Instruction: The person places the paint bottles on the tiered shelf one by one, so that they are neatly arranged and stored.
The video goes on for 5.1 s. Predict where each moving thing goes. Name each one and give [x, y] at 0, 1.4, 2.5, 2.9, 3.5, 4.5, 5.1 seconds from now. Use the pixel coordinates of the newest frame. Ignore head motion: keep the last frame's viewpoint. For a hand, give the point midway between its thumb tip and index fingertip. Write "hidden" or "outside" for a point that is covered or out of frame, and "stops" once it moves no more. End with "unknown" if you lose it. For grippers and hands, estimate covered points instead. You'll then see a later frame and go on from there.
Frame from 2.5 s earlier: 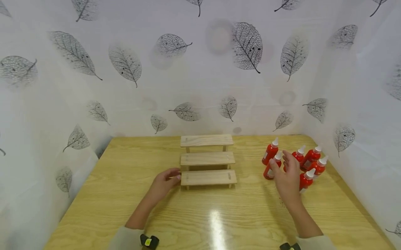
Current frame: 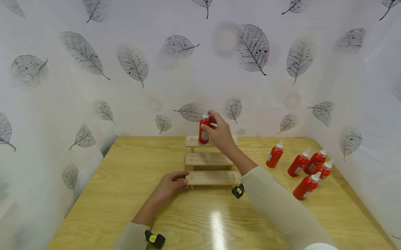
red paint bottle with white cap: [307, 186] hidden [307, 186] [304, 185] [280, 166] [228, 132] [223, 129]
right hand: [204, 118] [279, 152] [312, 177] [310, 175] [287, 157] [229, 122] [224, 119]

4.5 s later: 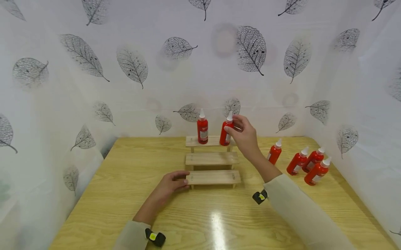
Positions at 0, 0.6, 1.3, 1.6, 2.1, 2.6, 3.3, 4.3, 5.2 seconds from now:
red paint bottle with white cap: [274, 153] [274, 153] [274, 153] [274, 153] [274, 154] [274, 154] [263, 151] [213, 149] [203, 149]
right hand: [228, 122] [223, 119] [262, 133] [277, 140] [280, 148] [278, 148] [266, 143] [213, 141] [203, 142]

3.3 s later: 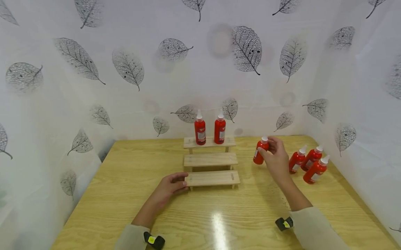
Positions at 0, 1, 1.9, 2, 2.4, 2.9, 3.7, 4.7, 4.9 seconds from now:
red paint bottle with white cap: [261, 151] [211, 150] [201, 150] stops
right hand: [263, 142] [210, 142] [200, 143] [203, 144] [238, 148] [288, 153] [302, 154] [296, 148] [295, 148]

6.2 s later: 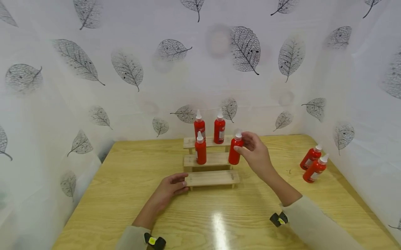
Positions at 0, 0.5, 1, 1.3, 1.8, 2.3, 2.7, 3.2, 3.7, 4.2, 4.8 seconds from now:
red paint bottle with white cap: [236, 149] [221, 147] stops
red paint bottle with white cap: [315, 169] [315, 169] [315, 169] [315, 169] [315, 169] [315, 169] [315, 169] [314, 170] [313, 170] [298, 165] [246, 165]
right hand: [238, 141] [222, 140] [221, 140] [220, 141] [244, 143] [284, 148] [320, 156] [322, 162] [321, 160] [304, 157] [250, 156]

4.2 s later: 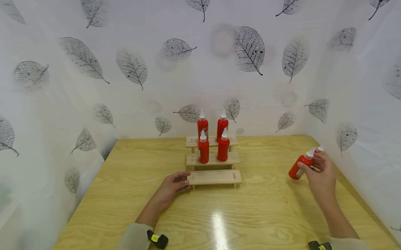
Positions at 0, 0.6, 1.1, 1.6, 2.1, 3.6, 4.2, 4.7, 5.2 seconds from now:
red paint bottle with white cap: [301, 165] [250, 164] [220, 163] [205, 167] stops
red paint bottle with white cap: [318, 152] [318, 152] [318, 152] [318, 152] [318, 152] [318, 152] [313, 161] [312, 160] [293, 157]
right hand: [307, 158] [253, 156] [221, 157] [204, 162] [202, 163] [321, 153] [320, 151] [318, 151] [297, 151]

